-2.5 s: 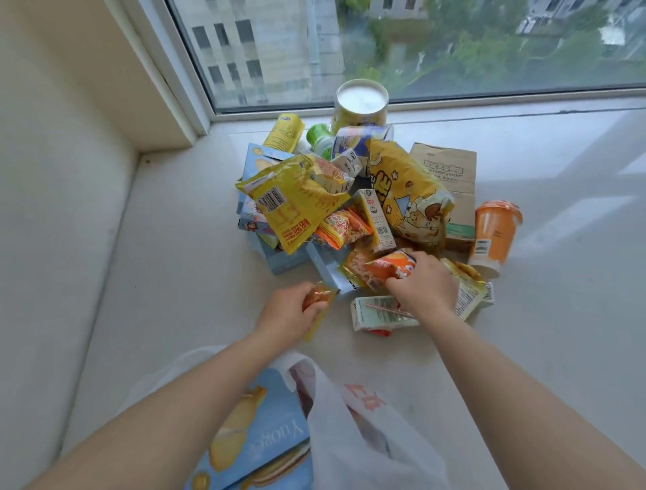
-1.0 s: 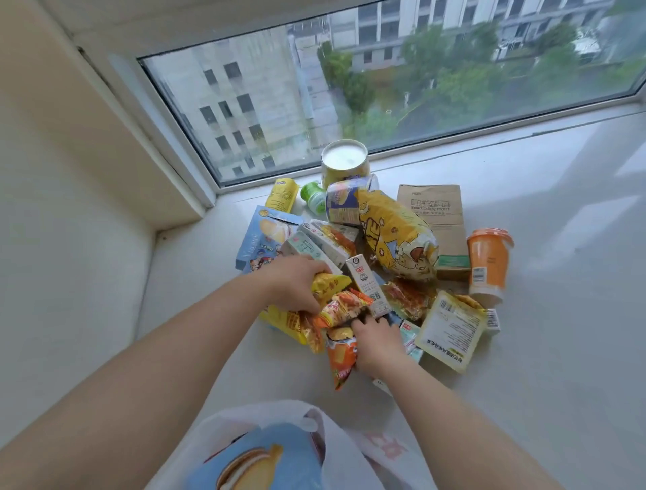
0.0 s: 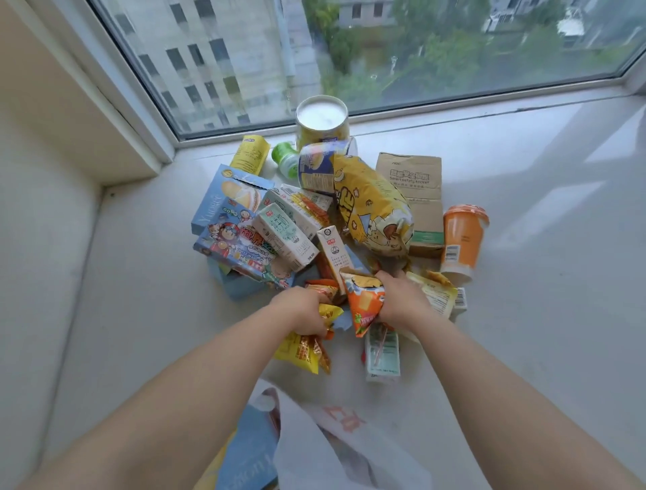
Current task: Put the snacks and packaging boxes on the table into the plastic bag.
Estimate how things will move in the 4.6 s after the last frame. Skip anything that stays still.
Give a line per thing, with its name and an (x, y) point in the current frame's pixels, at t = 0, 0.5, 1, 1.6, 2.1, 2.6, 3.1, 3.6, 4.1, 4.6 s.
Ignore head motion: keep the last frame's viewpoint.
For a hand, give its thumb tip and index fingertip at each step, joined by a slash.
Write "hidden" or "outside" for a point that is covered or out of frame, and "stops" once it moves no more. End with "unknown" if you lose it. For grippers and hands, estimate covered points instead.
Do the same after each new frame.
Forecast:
white plastic bag: (323, 450) (323, 450) (323, 450) (323, 450) (323, 450) (323, 450) outside (298, 489) (317, 460) (317, 460)
orange chip bag: (363, 301) (357, 408) outside outside outside outside outside outside stops
yellow snack bag bunched with small packets: (308, 338) (256, 373) outside outside outside outside stops
red-orange snack packet: (323, 290) (222, 307) outside outside outside outside stops
green and white milk carton: (383, 352) (383, 352) (383, 352) (383, 352) (383, 352) (383, 352) (383, 352) (383, 352) (384, 342) (387, 326)
pale yellow flat packet: (434, 293) (434, 293) (434, 293) (434, 293) (434, 293) (434, 293) (434, 293) (434, 293) (418, 309) (420, 311)
green and white milk carton: (458, 301) (458, 301) (458, 301) (458, 301) (458, 301) (458, 301) (458, 301) (458, 301) (429, 298) (401, 295)
left hand: (332, 335)/(331, 299) (278, 348)/(282, 285) outside outside outside outside outside (387, 430)/(388, 403) (414, 322)/(367, 298) (404, 320)/(373, 301)
right hand: (368, 309)/(373, 276) (338, 402)/(343, 361) outside outside outside outside/(367, 484) (380, 466)/outside (416, 396)/(430, 430) (423, 313)/(453, 265) (436, 331)/(429, 285)

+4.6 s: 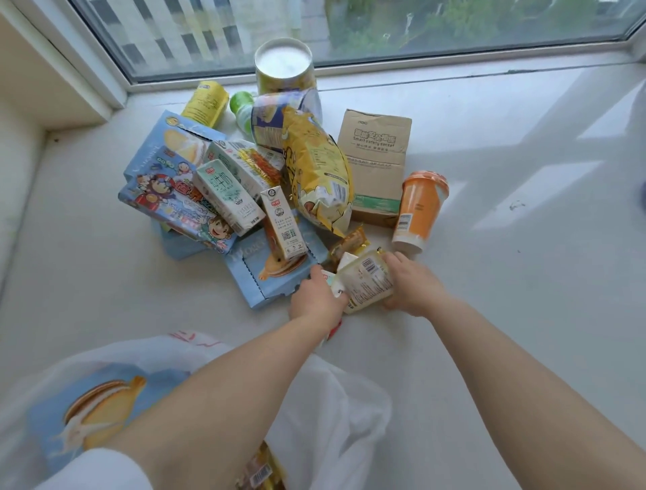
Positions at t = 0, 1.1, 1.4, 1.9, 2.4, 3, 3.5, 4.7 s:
white plastic bag: (293, 424) (293, 424) (293, 424) (233, 403) (209, 405) (214, 432) (272, 427) (272, 427)
green and white milk carton: (331, 293) (238, 421) (251, 433) stops
pale yellow flat packet: (365, 280) (157, 334) (230, 382) (256, 413) (295, 434) (294, 467) stops
green and white milk carton: (348, 263) (137, 400) (200, 370) (229, 391) (237, 387) (270, 368) stops
small red and white box: hidden (313, 330) (313, 330) (313, 330) (313, 330) (313, 330) (313, 330) (339, 273)
small yellow-edged brown snack packet: (348, 245) (348, 245) (348, 245) (348, 245) (348, 245) (348, 245) (348, 245) (346, 260)
light blue biscuit box: (273, 263) (273, 263) (273, 263) (273, 263) (273, 263) (273, 263) (273, 263) (287, 267)
left hand: (346, 288)/(319, 268) (134, 385)/(104, 337) (192, 415)/(186, 353) (218, 432)/(233, 365) (287, 470)/(295, 385) (229, 448)/(249, 416) (270, 295)/(272, 277) (293, 243)/(267, 236)
right hand: (378, 301)/(379, 254) (225, 436)/(257, 424) (249, 402)/(271, 403) (323, 380)/(320, 402) (285, 377)/(290, 412) (295, 424)/(295, 475) (331, 329)/(334, 333) (335, 286)/(353, 258)

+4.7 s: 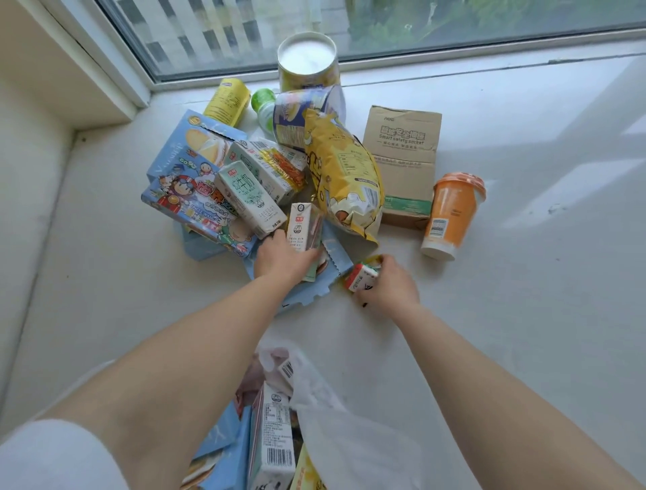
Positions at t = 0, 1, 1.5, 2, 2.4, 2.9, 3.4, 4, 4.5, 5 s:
white plastic bag: (313, 434) (313, 434) (313, 434) (313, 434) (313, 434) (313, 434) (313, 434) (242, 485) (270, 430) (270, 430)
small red and white box: (361, 278) (359, 300) (349, 314) (316, 418) (302, 438) outside (274, 448) outside stops
small yellow-edged brown snack packet: (369, 265) (337, 323) (307, 352) outside hidden hidden hidden hidden hidden hidden
green and white milk carton: (303, 228) (306, 272) (254, 311) outside outside (160, 466) (185, 485) (202, 472) (201, 442) (201, 442)
light blue biscuit box: (308, 271) (306, 302) (281, 273) (233, 422) (217, 461) outside outside stops
green and white milk carton: (250, 198) (250, 198) (250, 198) (250, 198) (250, 198) (250, 198) (250, 198) (250, 198) (252, 214) (263, 230)
left hand: (315, 246)/(287, 238) (311, 282)/(306, 267) (257, 350)/(246, 296) outside outside (170, 470)/(184, 428) outside/(192, 450) (214, 436)/(217, 403) (201, 226)/(191, 229) (219, 219)/(211, 225)
right hand: (357, 292)/(376, 262) (334, 298)/(340, 295) (318, 316)/(313, 311) (269, 454)/(277, 432) (251, 486)/(270, 478) outside outside (260, 392)/(266, 397) (251, 231)/(276, 204) (246, 239)/(277, 223)

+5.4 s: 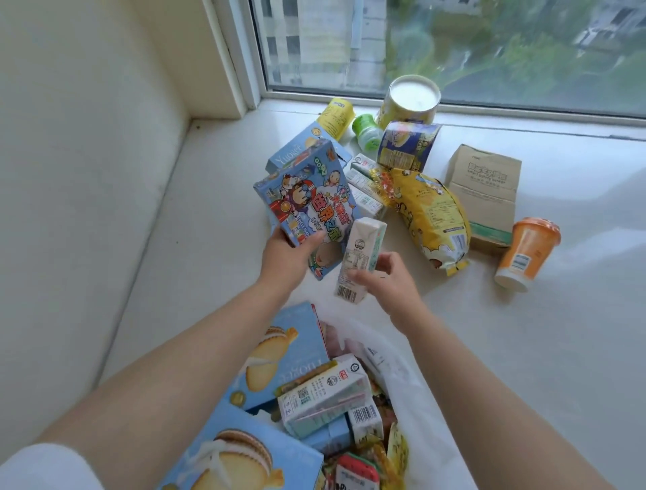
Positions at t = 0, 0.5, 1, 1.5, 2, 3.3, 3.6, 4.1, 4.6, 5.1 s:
white plastic bag: (338, 414) (338, 414) (338, 414) (338, 414) (310, 432) (289, 447) (295, 429) outside outside outside
blue cartoon-printed box: (311, 205) (320, 306) (299, 400) (260, 448) (250, 457) stops
green and white milk carton: (360, 260) (388, 370) (382, 447) outside (458, 412) stops
left hand: (322, 231)/(311, 221) (295, 312)/(284, 293) (267, 387)/(310, 350) (269, 409)/(276, 383) (188, 351)/(193, 352) (180, 428)/(112, 355) outside/(136, 471) outside/(109, 474) (165, 479)/(95, 416) (222, 386)/(200, 315)
right hand: (349, 273)/(365, 261) (382, 378)/(392, 361) (380, 448)/(396, 427) (365, 474)/(370, 453) (425, 420)/(421, 410) outside outside outside outside (383, 434)/(413, 402)

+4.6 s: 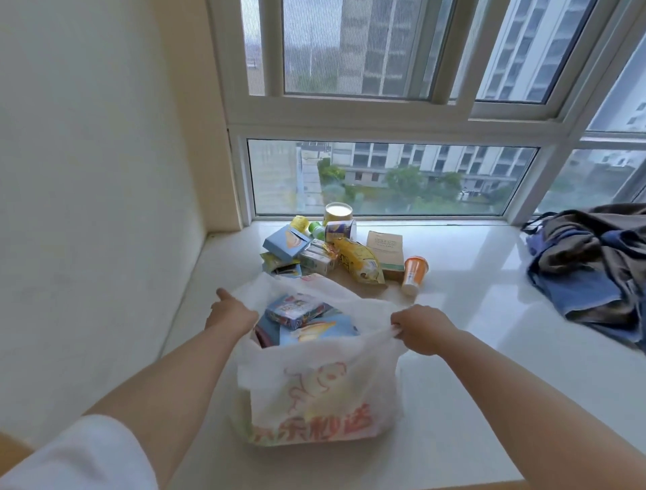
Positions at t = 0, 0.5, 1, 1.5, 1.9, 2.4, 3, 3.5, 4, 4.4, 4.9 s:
white plastic bag: (321, 364) (306, 362) (312, 358) (346, 335) (343, 369) (342, 384) (327, 373) stops
light blue biscuit box with green packet: (282, 266) (282, 266) (282, 266) (282, 266) (282, 266) (282, 266) (286, 263) (286, 273) (296, 277) stops
golden yellow flat packet: (314, 276) (314, 276) (314, 276) (314, 276) (314, 276) (314, 276) (314, 276) (307, 273) (321, 283) (327, 269) (317, 270)
left hand: (251, 315)/(219, 297) (261, 315)/(248, 285) (238, 290)/(241, 301) (244, 272)/(250, 282) (243, 284)/(243, 287) (306, 265)/(305, 269) (292, 263)/(285, 264) (291, 268)/(269, 254) (295, 267)/(284, 269) (295, 273)/(284, 270) (297, 263)/(287, 283)
right hand: (402, 327)/(396, 327) (339, 300)/(352, 297) (384, 280)/(387, 289) (422, 246)/(418, 255) (407, 274)/(414, 278) (342, 264)/(346, 271) (318, 262)/(317, 267) (312, 273)/(309, 271) (325, 276)/(319, 280) (333, 256)/(333, 260) (320, 265)/(316, 266)

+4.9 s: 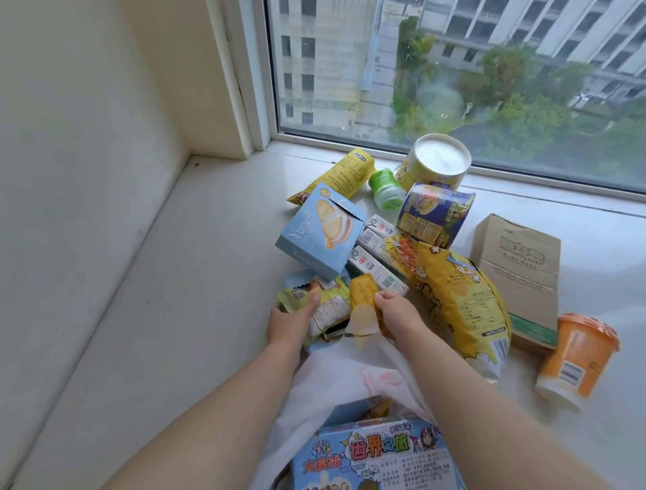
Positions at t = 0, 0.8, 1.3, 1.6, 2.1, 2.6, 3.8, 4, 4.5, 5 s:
white plastic bag: (348, 409) (348, 409) (348, 409) (348, 409) (348, 409) (348, 409) (348, 409) (348, 409) (355, 447) outside
light blue biscuit box with green packet: (318, 306) (295, 287) (314, 257) (320, 260) (312, 261) (314, 323) outside outside outside outside
golden yellow flat packet: (365, 301) (367, 324) (393, 278) (390, 276) (392, 267) (645, 488) outside hidden hidden hidden
large yellow chip bag: (464, 303) (464, 303) (464, 303) (464, 303) (474, 280) (523, 386) (507, 365) stops
left hand: (327, 290)/(303, 304) (310, 271)/(274, 274) (321, 241)/(287, 248) (325, 242)/(294, 248) (316, 242)/(287, 251) (327, 317)/(255, 295) outside outside outside outside
right hand: (374, 294)/(366, 302) (399, 290)/(393, 294) (398, 275)/(399, 276) (388, 265)/(394, 250) (395, 257)/(398, 245) (536, 332)/(539, 341) outside outside outside outside

